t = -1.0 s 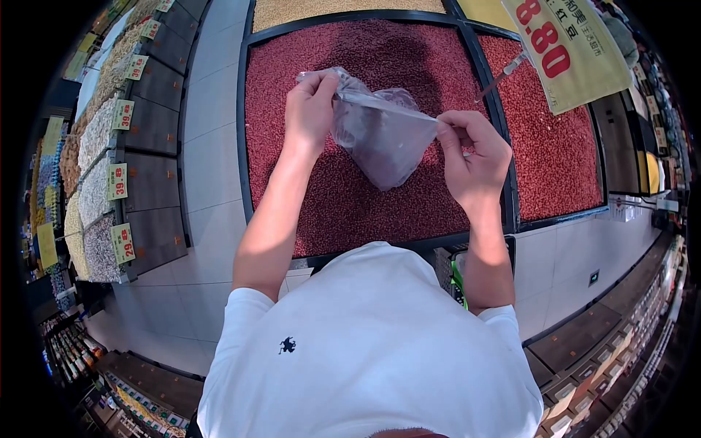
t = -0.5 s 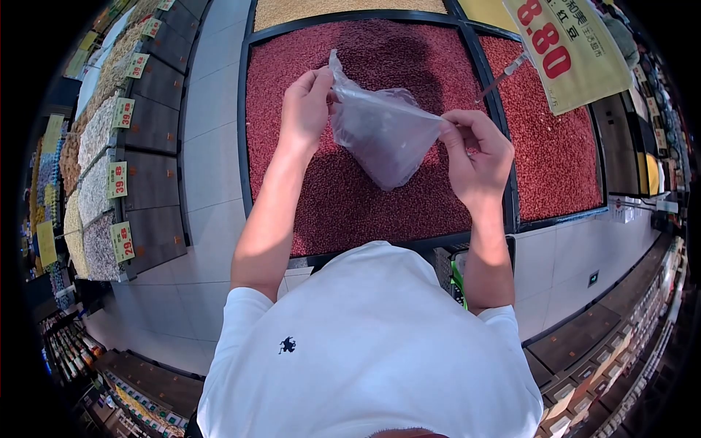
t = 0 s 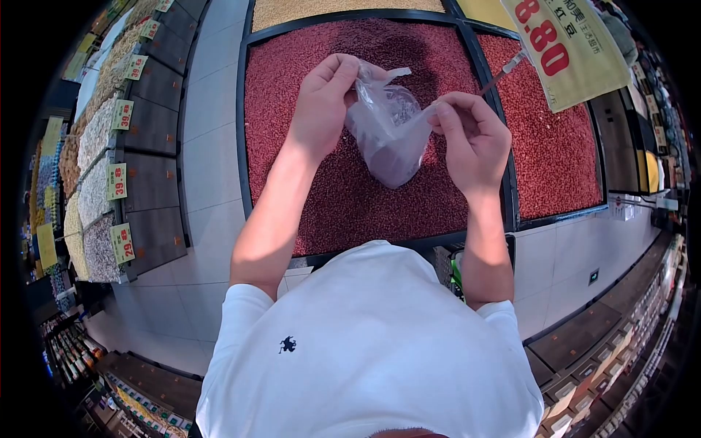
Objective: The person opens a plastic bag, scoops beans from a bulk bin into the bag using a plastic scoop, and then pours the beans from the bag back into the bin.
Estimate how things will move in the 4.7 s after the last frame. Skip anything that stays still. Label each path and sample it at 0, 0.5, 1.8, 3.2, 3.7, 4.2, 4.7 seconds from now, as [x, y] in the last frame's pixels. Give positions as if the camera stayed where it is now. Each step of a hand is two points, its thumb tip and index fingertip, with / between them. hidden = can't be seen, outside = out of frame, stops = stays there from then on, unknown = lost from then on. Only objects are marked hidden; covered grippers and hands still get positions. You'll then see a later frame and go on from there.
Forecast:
clear plastic bag: [390, 131] [393, 142] [387, 103] [357, 67] [324, 77] [316, 126] [312, 135]
left hand: [350, 59]/[375, 66] [408, 112]/[410, 79] [379, 27]/[375, 14] outside [202, 27]/[204, 12] [212, 131]/[223, 118] [226, 154]/[224, 154]
right hand: [441, 106]/[438, 100] [413, 102]/[412, 89] [386, 182]/[423, 156] [382, 148]/[427, 115] [387, 134]/[429, 102] [399, 133]/[430, 97] [419, 142]/[446, 116]

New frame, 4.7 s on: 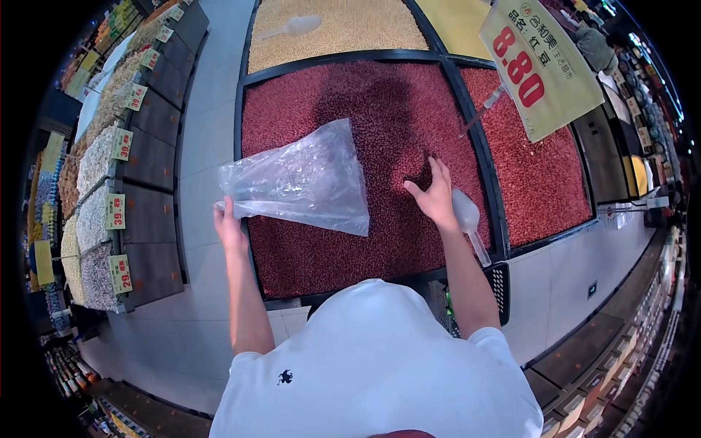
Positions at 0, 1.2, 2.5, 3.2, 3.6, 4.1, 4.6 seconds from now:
clear plastic bag: [307, 180] [301, 189] [330, 210] [323, 177] [374, 151] [342, 187] [362, 176]
left hand: [226, 197]/[223, 196] [324, 217]/[316, 182] [357, 230]/[314, 201] [272, 187]/[265, 171] [326, 180]/[328, 156] [277, 237]/[275, 215] [320, 188]/[330, 164]
right hand: [408, 184]/[432, 156] [444, 210]/[449, 199] [362, 239]/[363, 232] [380, 218]/[379, 212] [407, 215]/[408, 209] [393, 221]/[392, 215] [392, 225]/[393, 218]

